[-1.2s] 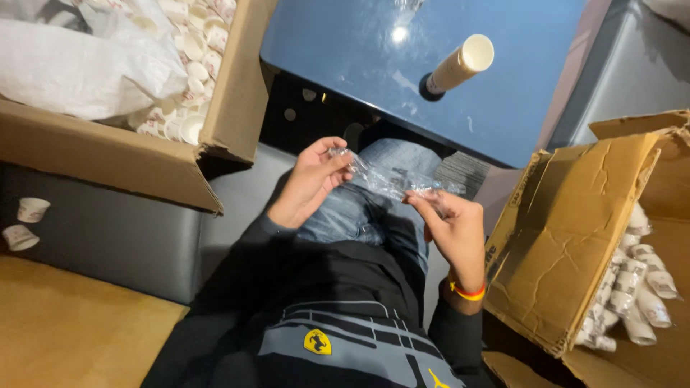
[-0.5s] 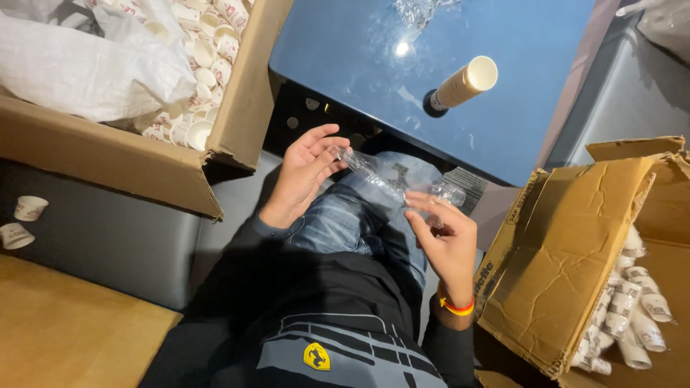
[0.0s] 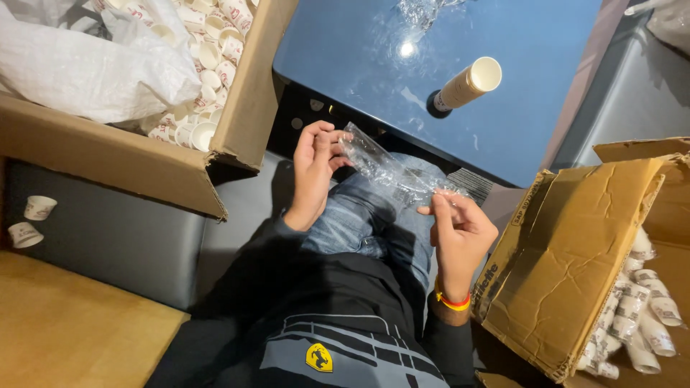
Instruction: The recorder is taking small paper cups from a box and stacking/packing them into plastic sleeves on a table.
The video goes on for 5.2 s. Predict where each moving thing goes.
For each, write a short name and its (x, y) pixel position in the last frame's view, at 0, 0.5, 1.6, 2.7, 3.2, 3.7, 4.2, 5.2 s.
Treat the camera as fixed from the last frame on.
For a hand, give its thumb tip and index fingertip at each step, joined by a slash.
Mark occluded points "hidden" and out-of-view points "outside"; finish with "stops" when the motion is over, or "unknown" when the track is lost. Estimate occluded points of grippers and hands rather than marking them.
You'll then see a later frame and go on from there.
clear plastic sleeve: (397, 175) (399, 178) (369, 175) (405, 260) (428, 279) (383, 179) (385, 169) (387, 180)
stack of white paper cups: (465, 87) (465, 87) (465, 87) (465, 87) (465, 87) (463, 77) (507, 144) (392, 176)
left hand: (329, 134)/(338, 133) (351, 146)/(355, 145) (317, 151)/(318, 132) (422, 237)/(430, 207) (440, 254)/(459, 233) (398, 190)/(388, 152) (393, 182)/(387, 143) (398, 200)/(393, 149)
right hand: (436, 199)/(436, 192) (427, 205)/(433, 198) (403, 223)/(408, 195) (524, 263)/(554, 265) (516, 176)/(558, 168) (439, 93)/(496, 48) (486, 156)/(597, 117) (383, 198)/(407, 148)

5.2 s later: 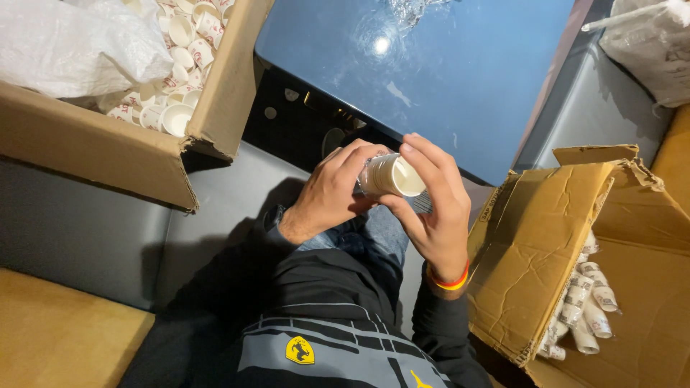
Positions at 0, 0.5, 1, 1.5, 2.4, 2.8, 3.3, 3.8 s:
clear plastic sleeve: (377, 178) (367, 184) (372, 198) (379, 197) (395, 211) (414, 204) (425, 245) (476, 169)
stack of white paper cups: (390, 176) (376, 180) (388, 199) (397, 196) (419, 216) (449, 214) (482, 273) (539, 203)
left hand: (387, 198)/(385, 147) (388, 195)/(382, 145) (388, 211)/(391, 164) (389, 218)/(395, 159) (391, 206)/(396, 193) (402, 199)/(407, 186) (436, 195)/(443, 187) (448, 156)/(449, 155)
right hand: (376, 197)/(404, 148) (355, 206)/(370, 182) (393, 205)/(395, 191) (401, 208)/(408, 192) (420, 205)/(430, 181) (431, 209)/(437, 201) (463, 222)/(469, 215) (497, 178)/(507, 172)

